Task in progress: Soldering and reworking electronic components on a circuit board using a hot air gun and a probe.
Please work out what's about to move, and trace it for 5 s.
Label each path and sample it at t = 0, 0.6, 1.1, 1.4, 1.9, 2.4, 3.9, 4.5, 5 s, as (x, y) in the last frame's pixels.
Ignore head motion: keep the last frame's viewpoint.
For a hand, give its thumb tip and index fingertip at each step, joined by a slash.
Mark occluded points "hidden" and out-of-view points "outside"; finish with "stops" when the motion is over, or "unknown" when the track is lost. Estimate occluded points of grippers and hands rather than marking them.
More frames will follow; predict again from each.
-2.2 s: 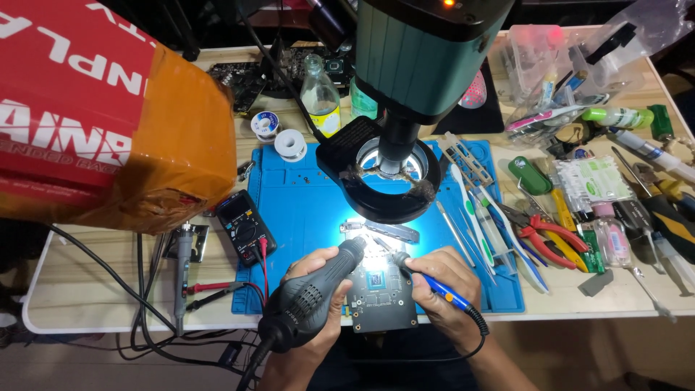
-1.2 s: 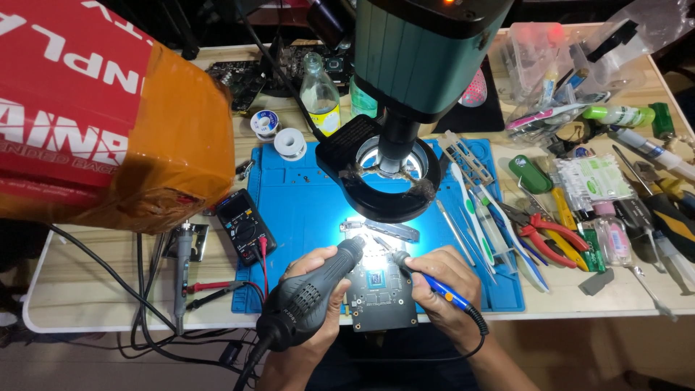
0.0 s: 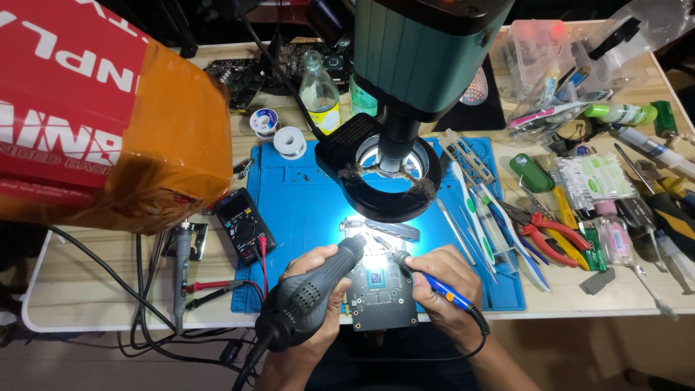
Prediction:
black and grey hot air gun: (308, 295) (308, 295) (308, 295) (306, 298) (308, 296) (307, 296) (201, 381) (273, 343) (299, 310)
blue-handled soldering iron: (434, 282) (435, 282) (437, 282) (438, 283) (437, 286) (437, 287) (384, 318) (452, 289) (450, 286)
left hand: (347, 283)/(323, 257) (347, 284)/(324, 257) (347, 283)/(323, 256) (345, 285)/(322, 259) (346, 283)/(322, 257) (346, 283)/(323, 257) (227, 380)/(185, 364) (311, 331)/(284, 304) (338, 295)/(309, 276)
right hand: (413, 272)/(408, 264) (414, 272)/(408, 264) (416, 272)/(410, 263) (417, 272)/(412, 265) (415, 275)/(410, 267) (413, 273)/(408, 267) (370, 318)/(369, 299) (442, 281)/(437, 269) (438, 281)/(433, 270)

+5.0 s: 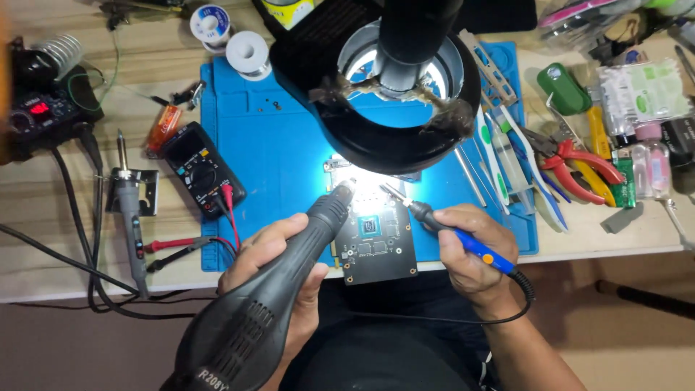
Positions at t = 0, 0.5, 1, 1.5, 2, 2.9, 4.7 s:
black and grey hot air gun: (271, 293) (283, 280) (292, 266) (294, 266) (296, 263) (293, 264) hidden
blue-handled soldering iron: (458, 237) (451, 233) (449, 234) (449, 235) (449, 234) (450, 233) (10, 115)
left hand: (323, 267)/(282, 247) (335, 257)/(297, 235) (331, 250)/(297, 228) stops
right hand: (444, 231)/(439, 219) (436, 226)/(429, 214) (431, 227)/(423, 213) (430, 229)/(423, 215) (431, 228)/(422, 214) (433, 228)/(424, 216) outside

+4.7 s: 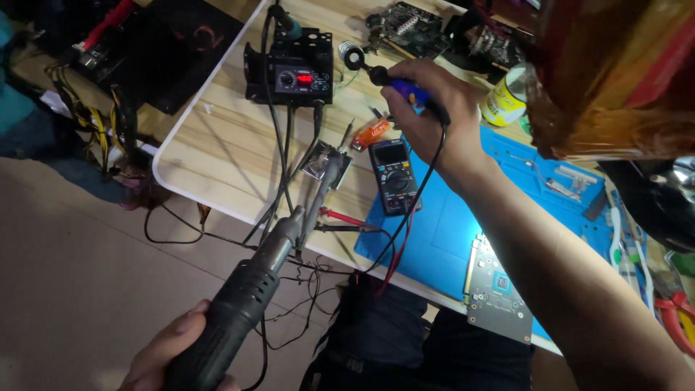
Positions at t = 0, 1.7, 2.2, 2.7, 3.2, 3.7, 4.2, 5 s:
black and grey hot air gun: hidden (274, 273) (317, 283) (399, 303) (457, 299) (435, 289) (427, 288) (419, 288)
white flux syringe: (676, 285) (676, 285) (676, 290) (652, 300) (593, 286) (579, 284) stops
right hand: (386, 89)/(391, 74) (633, 311)/(638, 297) (657, 318)/(649, 306) (653, 356)/(623, 320) (606, 309)/(563, 280) (588, 304)/(546, 277) stops

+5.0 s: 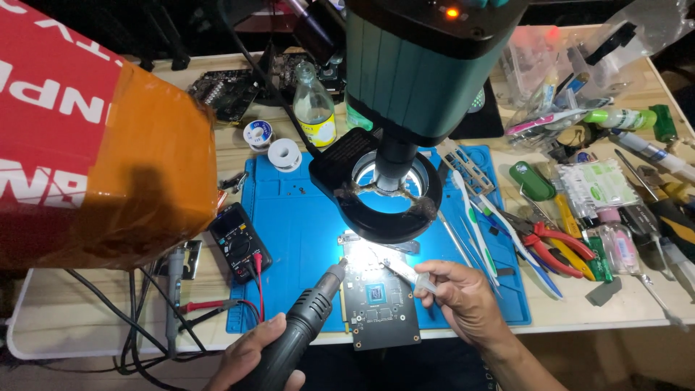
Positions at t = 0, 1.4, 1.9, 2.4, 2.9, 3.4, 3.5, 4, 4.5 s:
black and grey hot air gun: (288, 343) (289, 343) (293, 343) (295, 343) (309, 342) (426, 375) (463, 369) (520, 264) (471, 246)
white flux syringe: (413, 276) (415, 277) (415, 277) (418, 276) (524, 210) (525, 218) (525, 218) (525, 218) hidden
left hand: (257, 365)/(270, 323) (267, 378)/(271, 328) (306, 386)/(268, 340) (308, 387)/(270, 341) outside/(281, 345) outside/(424, 354) (451, 390)/(465, 347) outside (339, 366)/(326, 335)
right hand: (440, 288)/(417, 268) (443, 292)/(419, 271) (441, 291)/(418, 270) (446, 291)/(422, 270) (506, 252)/(517, 231) (460, 350)/(463, 308) (461, 359)/(458, 318) (452, 271)/(478, 238) (415, 258)/(432, 236)

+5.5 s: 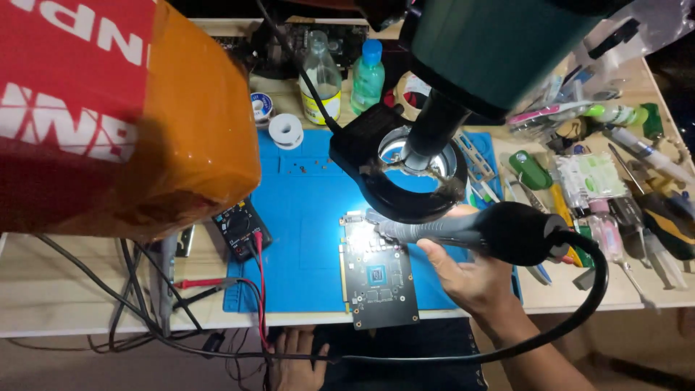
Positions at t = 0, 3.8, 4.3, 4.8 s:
black and grey hot air gun: (472, 231) (469, 212) stops
right hand: (425, 240)/(441, 221) (423, 221)/(433, 215) stops

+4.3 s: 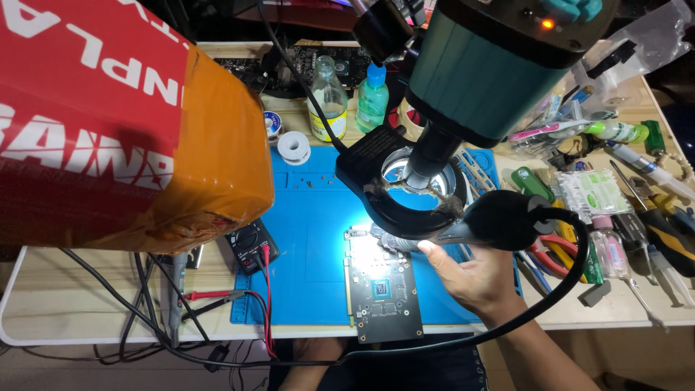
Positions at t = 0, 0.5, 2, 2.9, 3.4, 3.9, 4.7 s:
black and grey hot air gun: (467, 228) (468, 231) (479, 244) (472, 241) (471, 239) stops
right hand: (421, 235)/(431, 226) (423, 235)/(432, 227) (429, 254)/(435, 242) (423, 251)/(431, 239) stops

